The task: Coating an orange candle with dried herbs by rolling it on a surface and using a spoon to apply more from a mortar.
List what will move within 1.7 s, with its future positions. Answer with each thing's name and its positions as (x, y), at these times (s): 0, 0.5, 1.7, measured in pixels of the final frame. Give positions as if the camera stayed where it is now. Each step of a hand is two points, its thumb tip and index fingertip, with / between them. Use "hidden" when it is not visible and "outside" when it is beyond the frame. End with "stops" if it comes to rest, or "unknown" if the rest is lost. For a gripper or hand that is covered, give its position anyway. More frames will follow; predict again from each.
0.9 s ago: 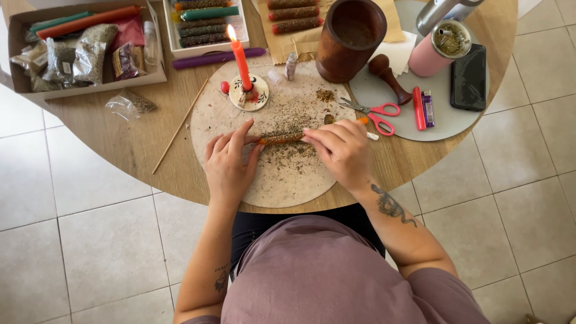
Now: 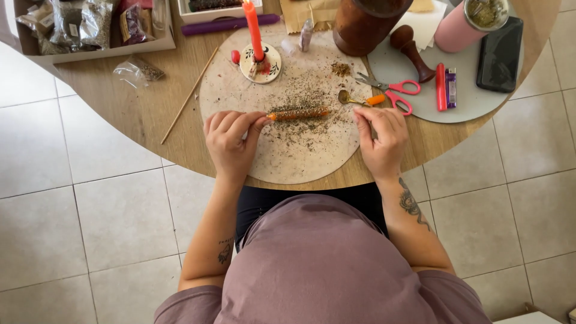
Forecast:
right hand: (354, 112)/(352, 111) (313, 131)/(317, 124) (288, 112)/(296, 108)

